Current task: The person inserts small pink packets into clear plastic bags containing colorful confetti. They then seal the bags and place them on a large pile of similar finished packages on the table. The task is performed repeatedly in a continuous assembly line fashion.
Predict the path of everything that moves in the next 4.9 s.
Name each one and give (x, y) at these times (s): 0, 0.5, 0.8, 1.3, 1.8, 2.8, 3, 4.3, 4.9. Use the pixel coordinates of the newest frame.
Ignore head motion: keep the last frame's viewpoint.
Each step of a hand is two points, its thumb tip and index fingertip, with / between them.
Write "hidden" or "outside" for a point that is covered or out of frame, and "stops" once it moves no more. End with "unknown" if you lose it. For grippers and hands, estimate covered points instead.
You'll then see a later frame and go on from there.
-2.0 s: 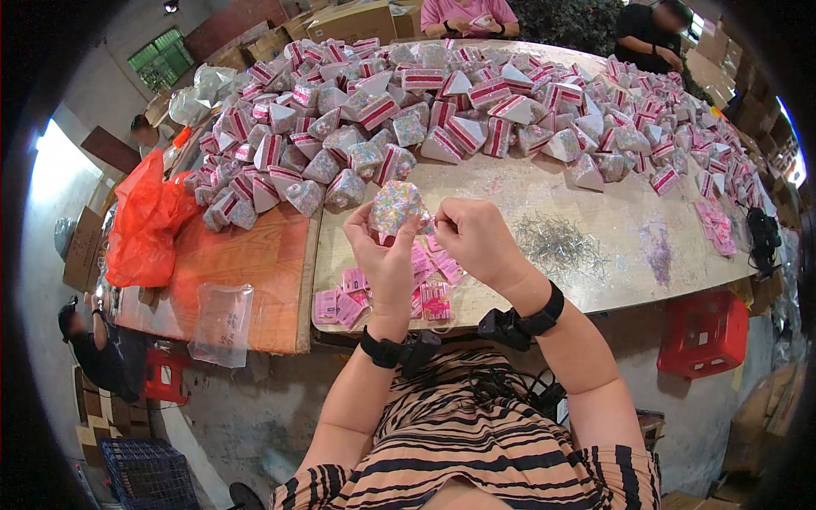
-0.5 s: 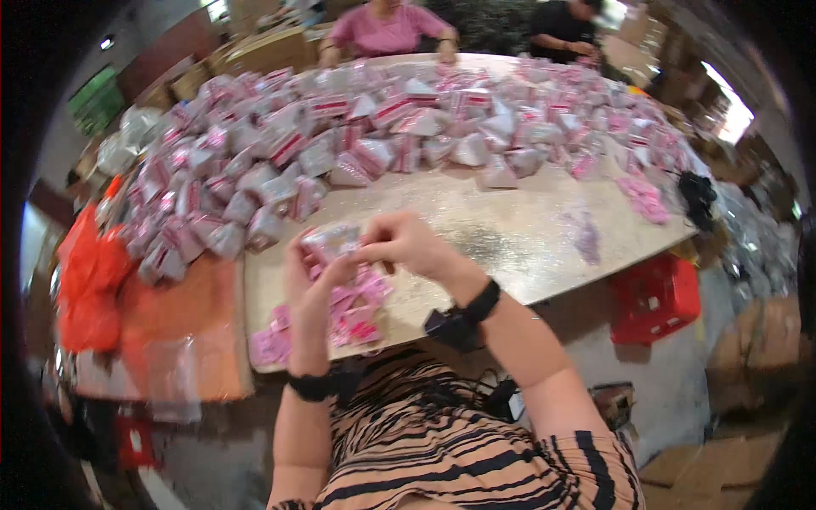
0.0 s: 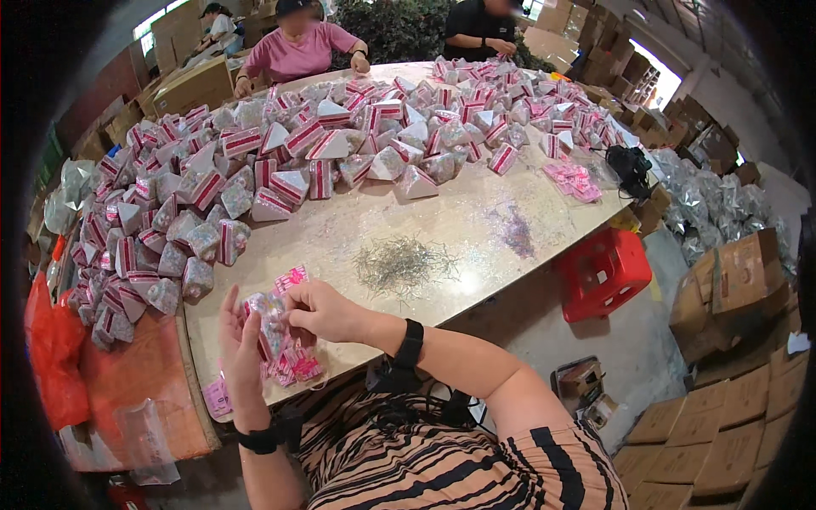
glittery diamond-shaped package with pink band: (267, 321) (557, 51) hidden hidden hidden hidden hidden hidden hidden
left hand: (254, 312)/(237, 286) (264, 317)/(254, 299) (293, 333)/(278, 312) (305, 331)/(293, 312) (308, 332)/(299, 316) (408, 349)/(405, 313) (408, 343)/(400, 305) (397, 355)/(405, 319) (393, 356)/(406, 319)
right hand: (286, 316)/(292, 323) (539, 88)/(557, 79) (454, 222)/(454, 219) (428, 326)/(423, 295) (416, 343)/(404, 315) (423, 337)/(415, 314) (426, 337)/(416, 320) (430, 334)/(425, 315) (429, 338)/(419, 320)

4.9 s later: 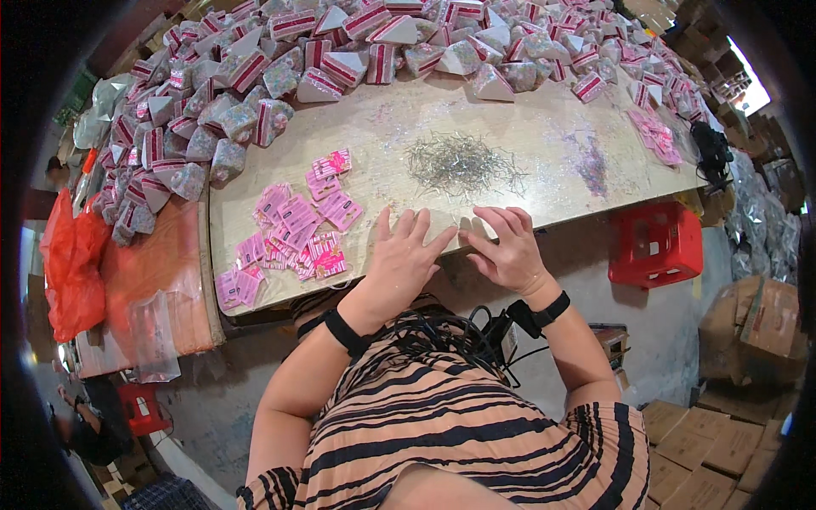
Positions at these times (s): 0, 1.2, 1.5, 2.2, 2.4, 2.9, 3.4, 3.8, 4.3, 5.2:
small pink tag: hidden hidden hidden hidden hidden (337, 263) (340, 247) (338, 247) (332, 249) (313, 205)
thin silver string: hidden hidden hidden (468, 239) (449, 222) (381, 213) (360, 250) (349, 255) (332, 232) (298, 182)
left hand: (432, 266)/(455, 228) (432, 266)/(456, 230) (433, 266)/(451, 234) (451, 252)/(452, 246) (438, 229)/(429, 223) (347, 219)/(337, 209) (347, 290)/(338, 275) (339, 289)/(332, 280) (338, 292)/(328, 281) (281, 193)/(272, 191)
right hand: (476, 255)/(469, 232) (472, 231)/(473, 199) (472, 253)/(469, 242) (473, 243)/(475, 239) (456, 219)/(458, 212) (390, 206)/(386, 202) (371, 251)/(367, 248) (367, 264)/(361, 260) (352, 264)/(342, 262) (312, 183)/(311, 181)

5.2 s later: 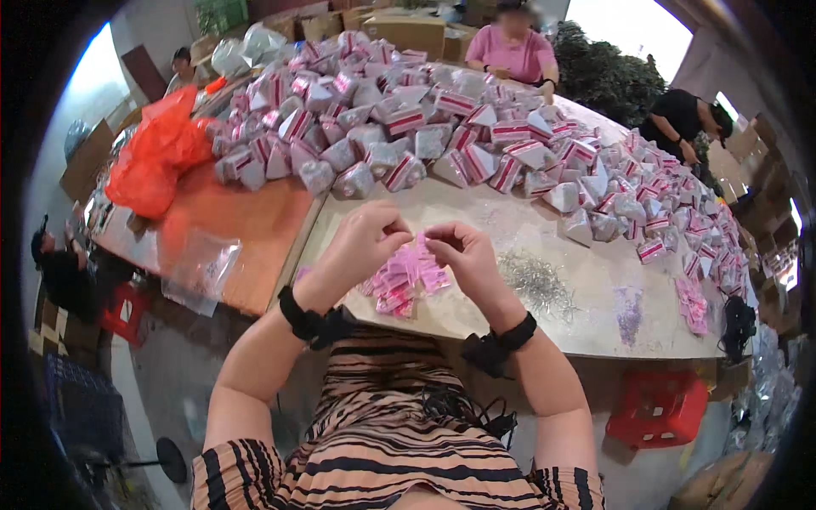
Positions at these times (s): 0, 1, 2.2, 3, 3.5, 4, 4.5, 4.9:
glittery diamond-shaped package with pink band: (353, 182) (353, 182) hidden (409, 187) (411, 193) (413, 191) (417, 213) (410, 237)
small pink tag: (418, 259) (438, 281) hidden hidden hidden hidden (444, 255) (470, 275)
thin silver string: (420, 236) (444, 245) (447, 231) (433, 207) hidden hidden hidden hidden
left hand: (406, 236)/(398, 231) (434, 252)/(450, 237) (359, 184)/(365, 166) (400, 185)/(406, 187) (410, 191)/(396, 187) (427, 201)/(393, 187) (419, 219)/(407, 206) (411, 240)/(405, 222)
right hand: (428, 243)/(427, 241) (455, 251)/(453, 252) (454, 242)/(452, 236) (439, 211)/(437, 205) (437, 210)/(438, 208) (442, 207)/(444, 207) (441, 228)/(447, 226) (423, 268)/(429, 211)

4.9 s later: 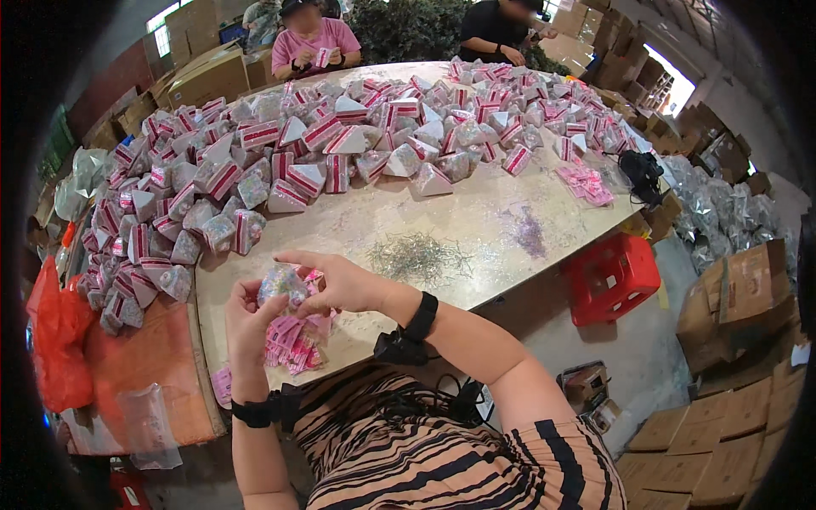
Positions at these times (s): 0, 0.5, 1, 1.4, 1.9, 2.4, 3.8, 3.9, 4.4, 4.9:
glittery diamond-shaped package with pink band: (282, 288) (366, 247) hidden hidden hidden hidden hidden hidden hidden hidden
small pink tag: (349, 292) (390, 295) hidden hidden hidden hidden hidden hidden hidden hidden
thin silver string: hidden hidden hidden hidden (424, 299) (335, 293) hidden hidden (321, 305) (309, 299)
left hand: (280, 295)/(267, 281) (273, 296)/(267, 279) (307, 315)/(296, 303) (306, 320)/(296, 309) (332, 315)/(316, 298) (317, 303)/(313, 304) (312, 303)/(316, 285) (314, 305)/(317, 290) (312, 311)/(309, 312) (304, 310)/(303, 306)
right hand: (303, 315)/(279, 259) (383, 237)/(379, 245) (461, 251)/(460, 243) (438, 329)/(430, 308) (431, 299)/(427, 296) (339, 291)/(338, 289) (329, 288)/(330, 294) (332, 290)/(333, 295) (325, 305)/(327, 309) (315, 305)/(315, 304)

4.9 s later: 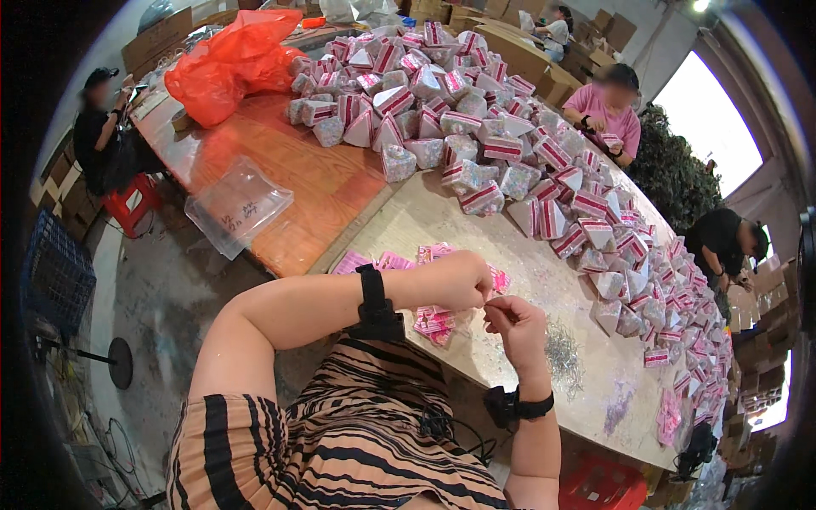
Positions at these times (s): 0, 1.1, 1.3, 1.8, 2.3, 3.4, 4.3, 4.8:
glittery diamond-shaped package with pink band: (398, 162) (449, 163) (491, 203) (490, 226) (497, 231) (504, 242) (719, 312) hidden
thin silver string: (487, 301) (519, 291) (523, 262) (505, 249) hidden hidden hidden hidden
left hand: (475, 302)/(477, 299) (454, 153)/(441, 141) (474, 168)/(493, 193) (463, 192)/(486, 231) (472, 196)/(488, 232) (475, 214)/(490, 238) (458, 262)/(460, 248) (458, 290)/(462, 280)
right hand: (487, 309)/(486, 307) (522, 300)/(526, 300) (523, 270)/(524, 271) (507, 250)/(506, 252) (505, 252)/(507, 254) (493, 262)/(497, 263) (719, 368)/(698, 352) (579, 392)/(581, 392)

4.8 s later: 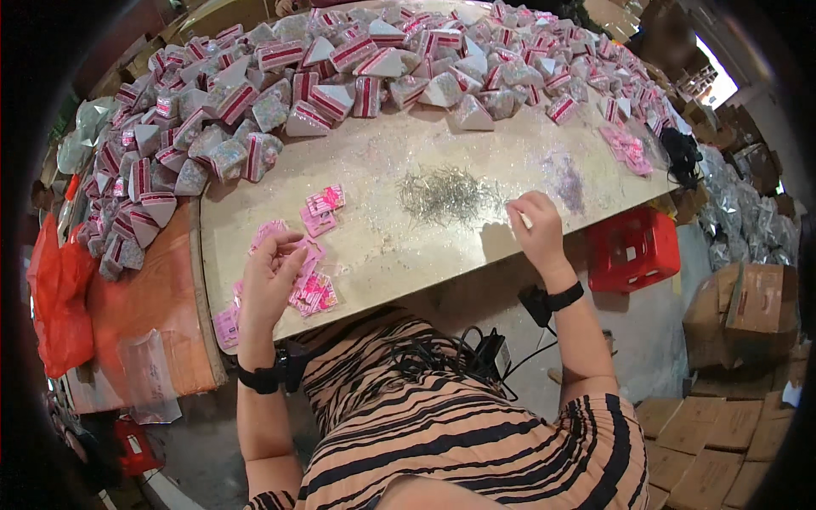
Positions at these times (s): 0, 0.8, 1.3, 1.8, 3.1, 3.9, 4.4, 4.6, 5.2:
small pink tag: (329, 199) (329, 199) (329, 199) (329, 199) (347, 198) (351, 232) (354, 257) (372, 256) hidden
thin silver string: hidden hidden (471, 266) (479, 258) (365, 179) (356, 195) (356, 220) (367, 217) (350, 226)
left hand: (302, 250)/(300, 237) (335, 265)/(330, 250) (429, 282)/(428, 261) (468, 278)/(468, 275) (349, 215)/(350, 183) (346, 195)/(339, 193) (346, 224)/(357, 199) (353, 229)/(349, 222) (345, 227)/(348, 236)
right hand: (511, 209)/(513, 207) (485, 274)/(482, 252) (484, 273)/(483, 267) (486, 270)/(482, 260) (378, 177)/(376, 179) (364, 183)/(365, 181) (365, 210)/(366, 218) (371, 217)/(373, 222) (359, 231)/(366, 228)

